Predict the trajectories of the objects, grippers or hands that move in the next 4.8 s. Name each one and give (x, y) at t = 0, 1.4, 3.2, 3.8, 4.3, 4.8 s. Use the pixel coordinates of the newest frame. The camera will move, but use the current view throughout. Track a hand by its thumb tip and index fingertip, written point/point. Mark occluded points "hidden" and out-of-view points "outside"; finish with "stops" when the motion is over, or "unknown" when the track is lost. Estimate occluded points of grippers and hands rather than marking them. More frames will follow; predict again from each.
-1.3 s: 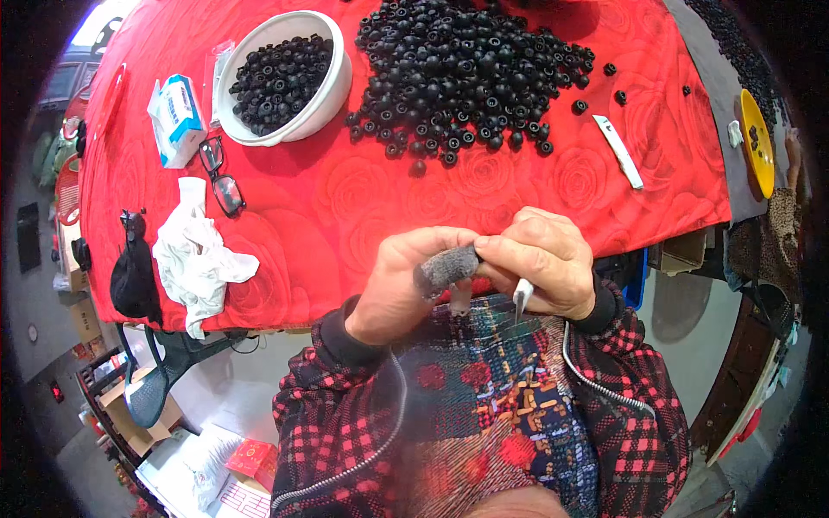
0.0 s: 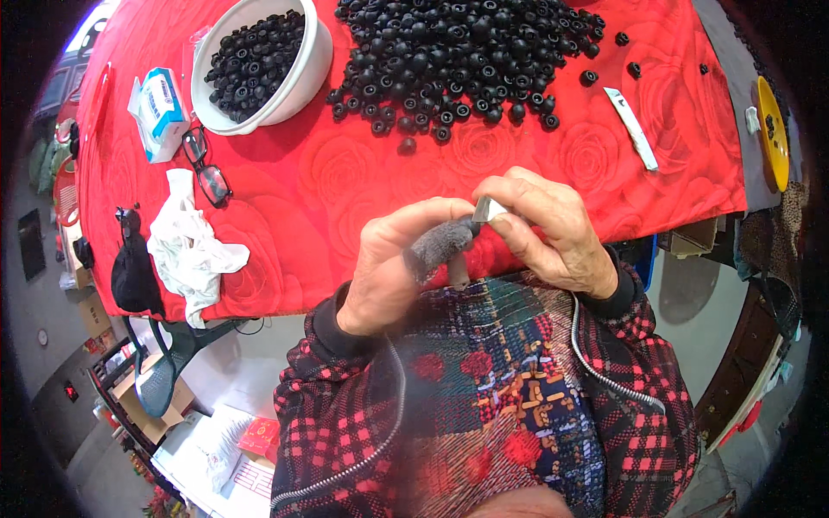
white-handled utility knife: (488, 210) (475, 237) (488, 199) (498, 211) (507, 255) (475, 204)
black plastic bead: (473, 227) (459, 212) (465, 202) (458, 212) (461, 222) (457, 226)
left hand: (454, 232)/(473, 212) (437, 218)/(456, 195) (438, 211)/(453, 178) (437, 216)/(451, 199) (445, 232)/(467, 218) (440, 236)/(463, 218)
right hand: (493, 225)/(486, 195) (485, 246)/(463, 195) (481, 219)/(482, 184) (462, 227)/(461, 201) (465, 237)/(466, 212) (485, 216)/(471, 189)

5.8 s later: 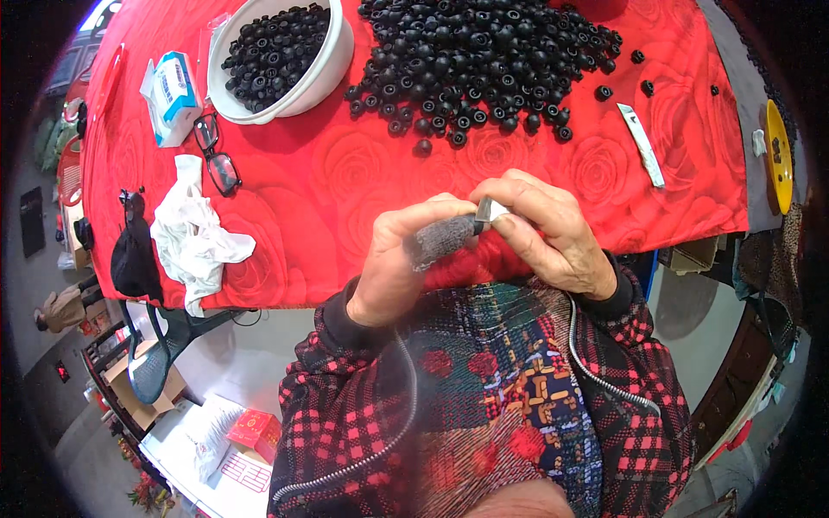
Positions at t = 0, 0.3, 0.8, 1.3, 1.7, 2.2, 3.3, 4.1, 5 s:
white-handled utility knife: (491, 210) (491, 206) (490, 206) (488, 205) (488, 199) (503, 203) (528, 187) (517, 193) (525, 270)
black plastic bead: (477, 225) (477, 222) (476, 221) (476, 219) (474, 212) (472, 205) hidden hidden hidden
black plastic bead: (422, 148) (422, 148) (422, 148) (422, 148) (422, 148) (422, 148) (422, 148) (434, 154) (478, 244)
left hand: (456, 231)/(480, 217) (458, 230)/(481, 215) (458, 226)/(478, 210) (456, 226)/(478, 211) (459, 220)/(480, 207) (448, 207)/(470, 205) (233, 104)/(225, 72) (442, 166)/(432, 156) (467, 240)/(485, 236)
right hand: (497, 222)/(485, 200) (498, 218)/(487, 195) (497, 217)/(486, 194) (495, 216)/(485, 197) (493, 212)/(484, 191) (486, 225)/(482, 185) (501, 183)/(510, 174) (499, 195)/(500, 176) (481, 253)/(480, 227)

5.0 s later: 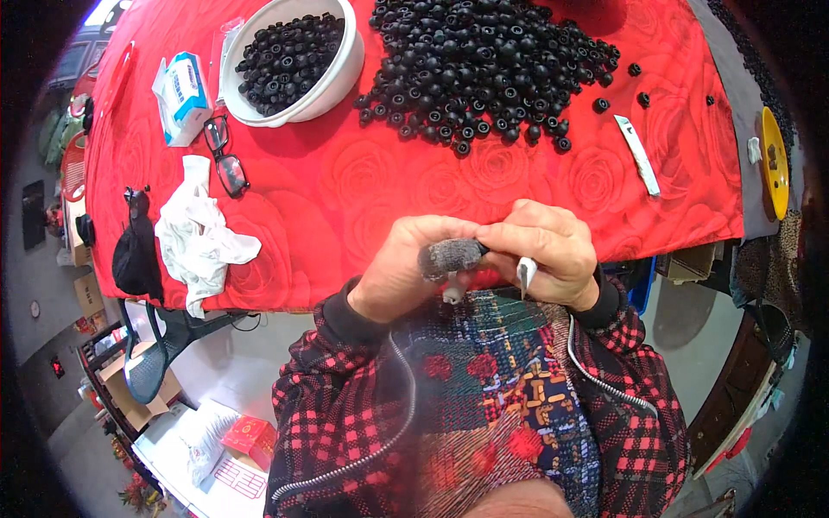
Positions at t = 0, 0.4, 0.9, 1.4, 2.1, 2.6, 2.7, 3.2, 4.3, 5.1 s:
white-handled utility knife: (526, 273) (537, 282) (498, 213) (499, 216) (524, 210) (510, 260) (515, 270) (522, 279) (490, 210) (491, 210)
black plastic bead: (481, 247) (482, 237) (484, 232) (483, 229) (464, 206) (477, 252) (478, 263) (478, 244) (474, 224) (478, 224)
left hand: (470, 245)/(487, 241) (469, 241)/(484, 232) (471, 237)/(484, 222) (464, 234)/(482, 217) (457, 219)/(460, 198) (455, 240)/(469, 243) (462, 250)/(474, 257) (463, 247)/(483, 229) (463, 231)/(474, 210) (464, 227)/(478, 214)
right hand: (484, 257)/(483, 231) (486, 258)/(496, 237) (502, 227)/(495, 202) (502, 232)/(495, 206) (507, 229)/(499, 205) (478, 268)/(477, 239) (482, 278)/(477, 248) (484, 252)/(483, 233) (497, 224)/(490, 199) (498, 224)/(490, 203)

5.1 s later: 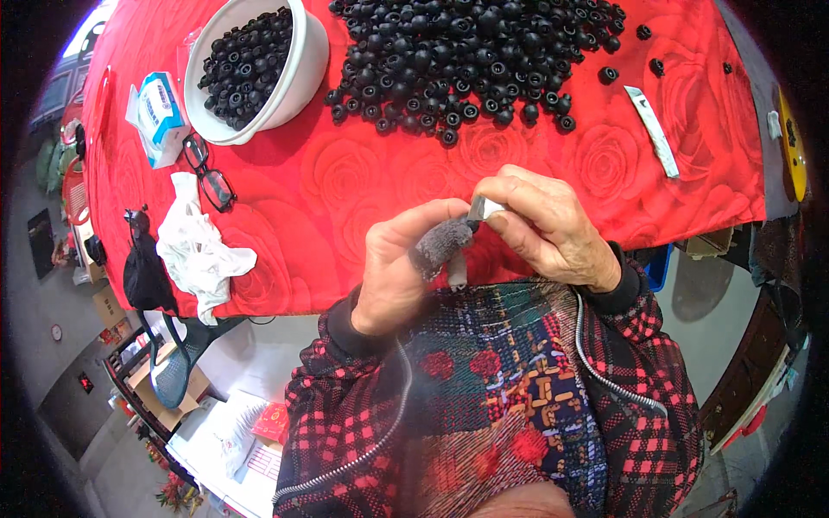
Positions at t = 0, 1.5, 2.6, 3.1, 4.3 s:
white-handled utility knife: (484, 208) (521, 198) (513, 246) (519, 284) (492, 217)
black plastic bead: (448, 136) (448, 136) (476, 232) stops
left hand: (455, 229)/(471, 211) (201, 106)/(187, 91) (458, 241)/(475, 221) (458, 242)/(478, 228) (459, 243)/(478, 219)
right hand: (493, 223)/(483, 200) (502, 188)/(510, 178) (495, 251)/(475, 222) (497, 272)/(494, 245) (500, 230)/(490, 203)

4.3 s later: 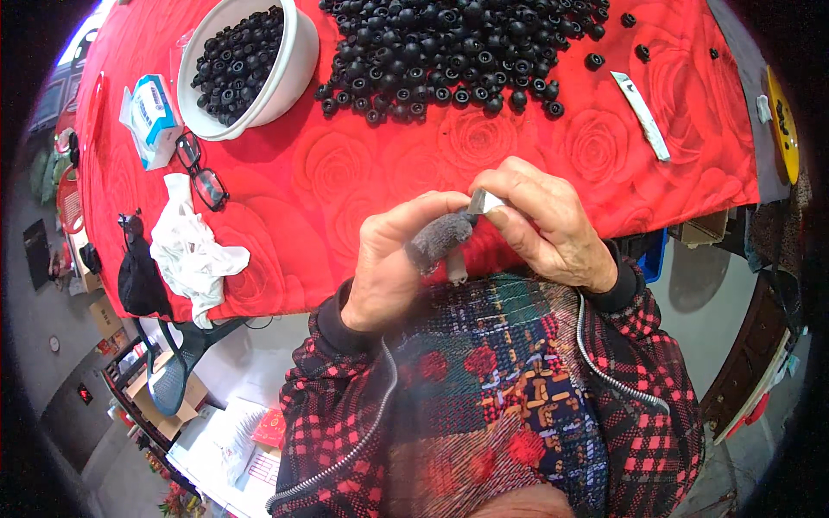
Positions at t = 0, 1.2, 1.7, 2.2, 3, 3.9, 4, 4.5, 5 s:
white-handled utility knife: (484, 202) (496, 201) (515, 271) (518, 241) (482, 197) (520, 216) (505, 194) (524, 184) (504, 186)
black plastic bead: (468, 218) hidden (471, 240) (466, 219) (463, 216) (449, 197) (459, 201) hidden hidden
left hand: (453, 230)/(470, 205) (449, 229)/(447, 196) (450, 235)/(471, 238) (448, 225)/(469, 206) (439, 217)/(463, 201) (424, 194)/(451, 189) (439, 197)/(466, 203) (213, 128)/(216, 104) (403, 127)/(401, 106)
right hand: (493, 214)/(482, 188) (459, 224)/(463, 197) (469, 261)/(466, 228) (487, 248)/(491, 210) (487, 213)/(476, 189) (494, 246)/(481, 212) (482, 220)/(473, 178) (492, 175)/(499, 164) (490, 180)/(491, 164)

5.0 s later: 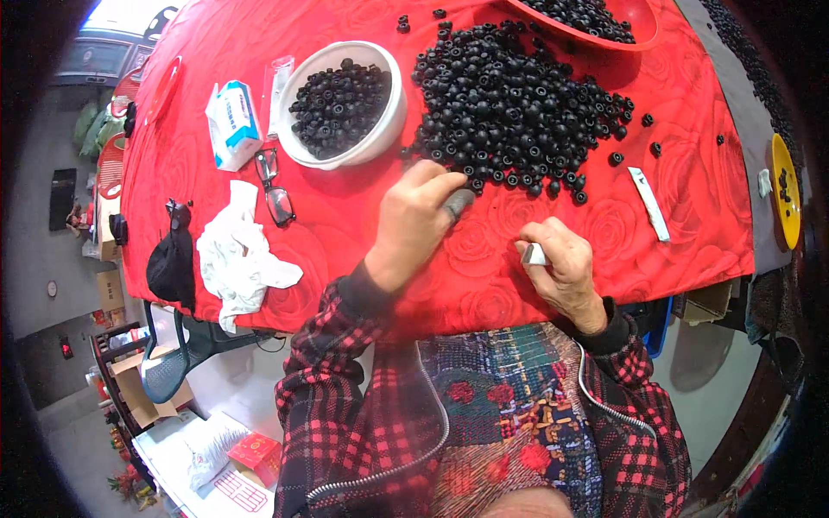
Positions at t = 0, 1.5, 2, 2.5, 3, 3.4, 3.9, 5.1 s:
white-handled utility knife: (534, 255) (523, 274) (534, 296) (555, 333) (553, 276) (527, 270) (527, 270) (521, 293)
black plastic bead: hidden (492, 275) (499, 290) (510, 297) (513, 285) (513, 283) (512, 280) (506, 273)
left hand: (462, 196)/(464, 178) (476, 265)/(494, 260) (495, 285)/(502, 289) (501, 301)/(515, 289) (507, 288)/(518, 276) (503, 287)/(513, 273) (497, 287)/(512, 268) (485, 263)/(512, 267)
right hand: (523, 249)/(526, 236) (496, 285)/(494, 263) (501, 304)/(499, 280) (512, 311)/(521, 287) (541, 292)/(538, 262) (531, 280)/(528, 259) (529, 282)/(527, 260) (512, 298)/(511, 263)

